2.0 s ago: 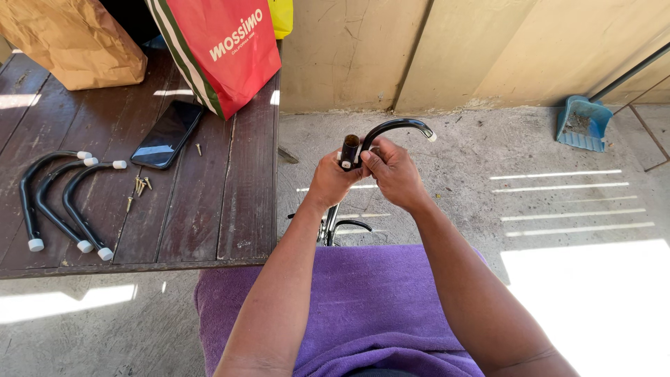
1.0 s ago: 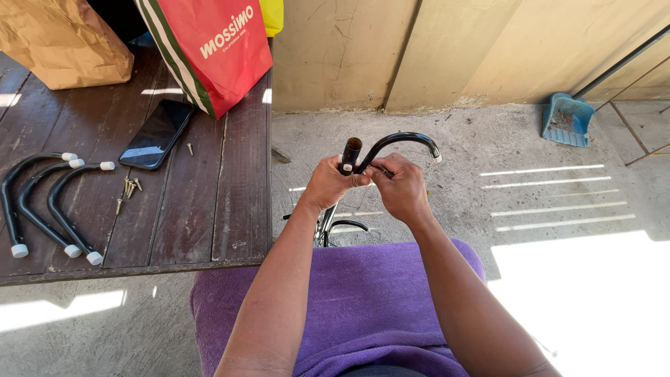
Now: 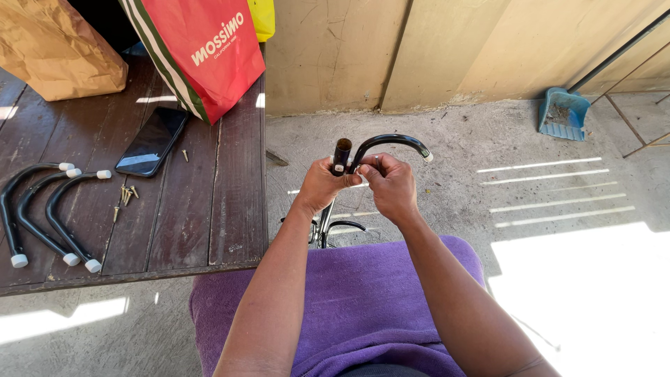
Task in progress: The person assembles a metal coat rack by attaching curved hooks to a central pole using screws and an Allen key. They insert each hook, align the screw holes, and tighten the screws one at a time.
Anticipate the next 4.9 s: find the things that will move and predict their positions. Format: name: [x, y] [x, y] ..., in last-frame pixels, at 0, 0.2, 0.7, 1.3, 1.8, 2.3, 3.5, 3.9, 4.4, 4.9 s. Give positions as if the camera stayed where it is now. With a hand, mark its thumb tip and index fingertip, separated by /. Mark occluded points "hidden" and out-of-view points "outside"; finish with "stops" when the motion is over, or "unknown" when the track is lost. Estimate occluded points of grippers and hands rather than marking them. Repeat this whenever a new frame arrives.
black metal coat rack pole: [340, 163] [340, 164] [342, 165] [340, 164] [338, 162] [335, 162] [326, 160] stops
curved black hook with white caps: [377, 139] [376, 133] [378, 137] [375, 131] [371, 132] [368, 135] [357, 123] stops
small metal Allen key: hidden hidden hidden [377, 161] [361, 161] hidden [371, 170] [372, 148] [358, 155] [361, 150]
left hand: [361, 180]/[357, 172] [361, 179]/[357, 171] [363, 183]/[357, 174] [361, 182]/[355, 172] [360, 177]/[355, 170] [356, 176]/[353, 169] [348, 167]/[340, 168] stops
right hand: [362, 168]/[360, 166] [362, 167]/[361, 163] [365, 170]/[364, 167] [363, 164]/[361, 163] [368, 148]/[360, 165] [358, 155]/[359, 167] [368, 173]/[369, 185] [363, 155]/[362, 148] [356, 157]/[360, 155] [358, 145]/[360, 135]

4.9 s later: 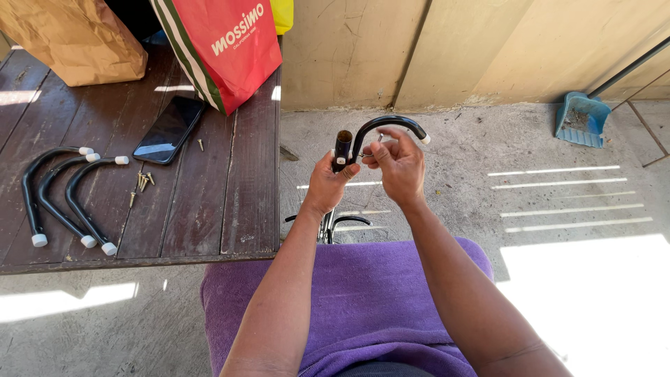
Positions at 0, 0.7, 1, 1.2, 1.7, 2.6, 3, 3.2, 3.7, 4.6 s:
small metal Allen key: [377, 147] [372, 160] [368, 146] [367, 152] [369, 155] [369, 153] [365, 153] [366, 163] [365, 145] [377, 137]
left hand: [359, 167]/[355, 164] [359, 165]/[353, 164] [357, 166]/[351, 165] [358, 167]/[353, 165] [357, 166]/[352, 165] [358, 165]/[353, 166] [358, 166]/[354, 163] [359, 165]/[353, 163] [359, 164]/[352, 162] [354, 165]/[341, 156]
right hand: [374, 142]/[377, 132] [373, 179]/[372, 182] [368, 124]/[374, 133] [369, 138]/[366, 146] [368, 158]/[374, 163] [369, 155]/[376, 160] [366, 143]/[363, 158] [365, 178]/[362, 185] [369, 121]/[369, 127] [381, 123]/[380, 121]

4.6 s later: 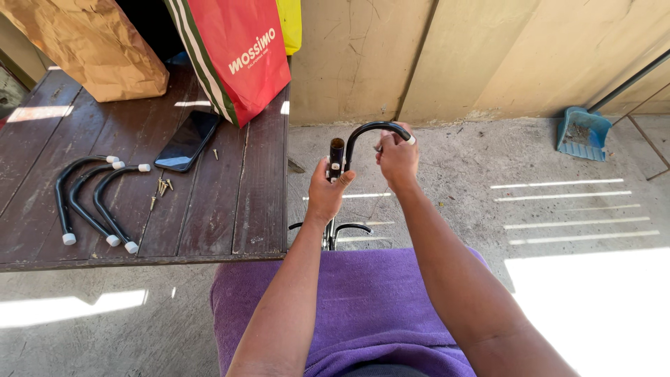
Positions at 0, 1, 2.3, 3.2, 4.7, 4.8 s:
black metal coat rack pole: [335, 168] [307, 191] [330, 184] [334, 175] stops
curved black hook with white caps: [364, 128] [339, 140] [358, 127] [365, 129] stops
small metal Allen key: [378, 148] [206, 160] hidden hidden hidden hidden
small brass screw: [216, 154] hidden hidden [351, 179] hidden hidden
left hand: [356, 173]/[344, 165] [186, 211]/[183, 209] [343, 191]/[328, 161] [343, 184]/[335, 171] [349, 201]/[342, 212] [349, 201]/[340, 213]
right hand: [382, 134]/[380, 132] [200, 167]/[203, 149] [361, 178]/[362, 181] [353, 174]/[357, 179] [364, 195]/[366, 189] [361, 196]/[359, 190]

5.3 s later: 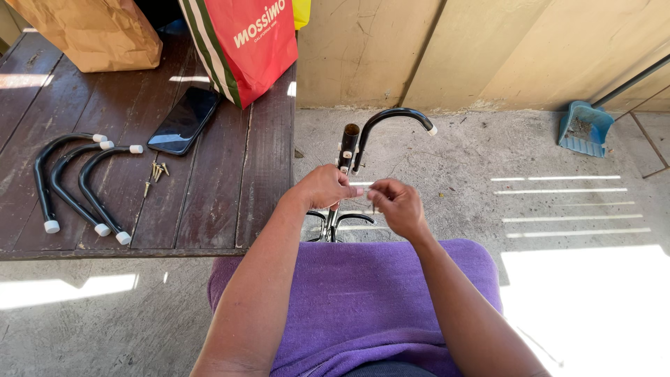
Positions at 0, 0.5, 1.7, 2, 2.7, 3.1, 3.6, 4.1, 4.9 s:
black metal coat rack pole: [343, 168] [316, 146] [343, 162] stops
curved black hook with white caps: [379, 116] [344, 82] [375, 110] [375, 110] [380, 112] stops
small metal Allen key: [373, 203] [358, 164] [369, 161] [369, 176] [370, 161] [377, 161] [372, 168] [375, 152] [374, 154]
left hand: [363, 196]/[346, 202] [342, 166]/[324, 157] [354, 171]/[347, 154] [355, 170]/[346, 154] [356, 172]/[346, 156] stops
right hand: [371, 193]/[370, 193] [362, 155]/[362, 156] [367, 160]/[368, 160] [367, 166]/[373, 160] [368, 146]/[364, 158] [384, 161]/[381, 173] [376, 170]/[370, 180] [377, 133]/[378, 139] [377, 141]/[383, 147]

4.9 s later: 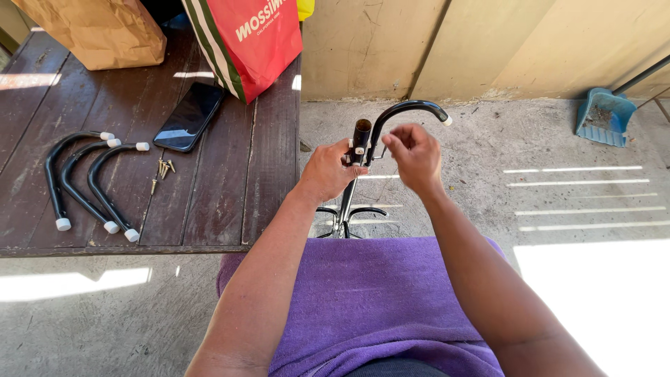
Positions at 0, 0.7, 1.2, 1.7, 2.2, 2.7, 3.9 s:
curved black hook with white caps: [393, 110] [393, 109] [393, 108] [394, 109] [394, 112] [394, 112] [366, 85]
small metal Allen key: [383, 151] [384, 161] [379, 160] [383, 152] [379, 157] [379, 158] [380, 186]
left hand: [369, 172]/[358, 156] [369, 171]/[359, 155] [368, 169]/[356, 156] [370, 172]/[358, 157] [369, 172]/[361, 154] [368, 172]/[359, 155] [369, 163]/[343, 151]
right hand: [386, 137]/[392, 142] [387, 173]/[390, 181] [381, 154]/[378, 169] [383, 143]/[390, 145] [383, 136]/[378, 143] [377, 159]/[382, 151] [380, 178]/[379, 182]

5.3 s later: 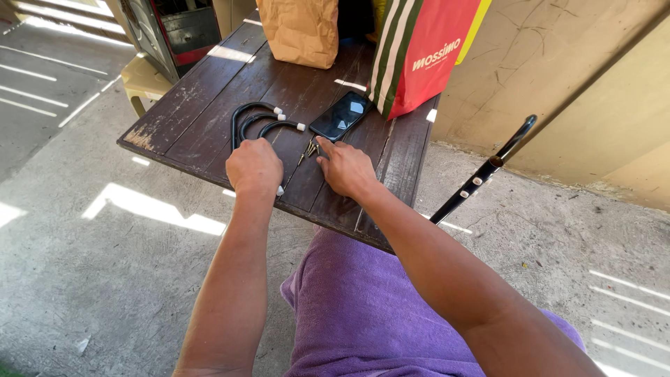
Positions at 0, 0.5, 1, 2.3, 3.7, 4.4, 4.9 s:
black metal coat rack pole: [461, 196] [461, 196] [461, 196] [461, 196] [468, 183] stops
curved black hook with white caps: [262, 134] [265, 136] [363, 137] [531, 189] [520, 167] [517, 164] [516, 162]
left hand: [265, 154]/[262, 159] [271, 148]/[262, 150] [374, 179]/[363, 171] [529, 246]/[518, 200] [493, 199]/[471, 181] [493, 195]/[466, 187] [489, 194]/[460, 189]
right hand: [318, 158]/[320, 135] [315, 161]/[323, 149] [424, 195]/[420, 193] [520, 238]/[520, 233] [491, 189]/[496, 190] [489, 187]/[495, 186] [493, 187]/[496, 183]

